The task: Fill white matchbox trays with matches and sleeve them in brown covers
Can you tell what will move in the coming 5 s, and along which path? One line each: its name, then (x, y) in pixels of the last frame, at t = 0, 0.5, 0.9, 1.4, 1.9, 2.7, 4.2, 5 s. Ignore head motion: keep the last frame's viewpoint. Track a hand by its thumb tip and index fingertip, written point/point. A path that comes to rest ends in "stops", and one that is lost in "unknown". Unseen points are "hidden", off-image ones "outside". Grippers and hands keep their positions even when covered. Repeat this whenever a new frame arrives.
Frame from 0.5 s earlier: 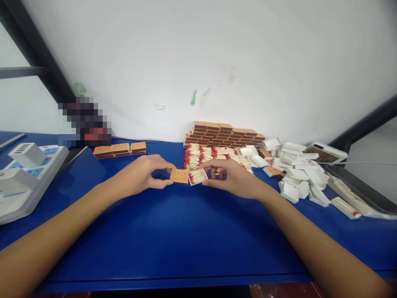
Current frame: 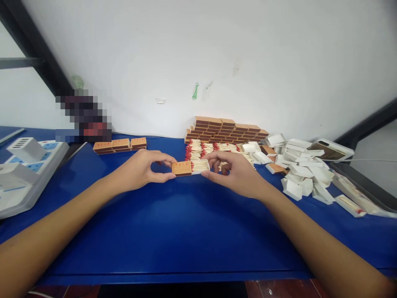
brown matchbox cover: (182, 168) (185, 168) (188, 167) (178, 162) (155, 145) stops
left hand: (175, 177)/(177, 167) (180, 177)/(182, 166) (183, 175)/(183, 166) (175, 170)/(172, 162) (151, 147)/(150, 143) (146, 150)/(146, 140) (151, 147)/(155, 136) (150, 148)/(152, 135)
right hand: (203, 173)/(203, 163) (194, 173)/(191, 161) (187, 186)/(189, 156) (190, 185)/(188, 155) (198, 179)/(190, 168) (198, 181)/(190, 173) (197, 183)/(192, 180) (228, 149)/(224, 153)

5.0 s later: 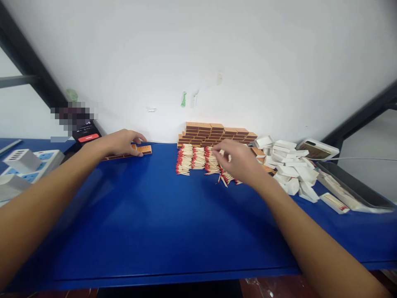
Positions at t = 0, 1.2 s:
left hand: (143, 154)/(145, 142) (182, 205)/(177, 195)
right hand: (215, 153)/(213, 157) (202, 178)/(194, 185)

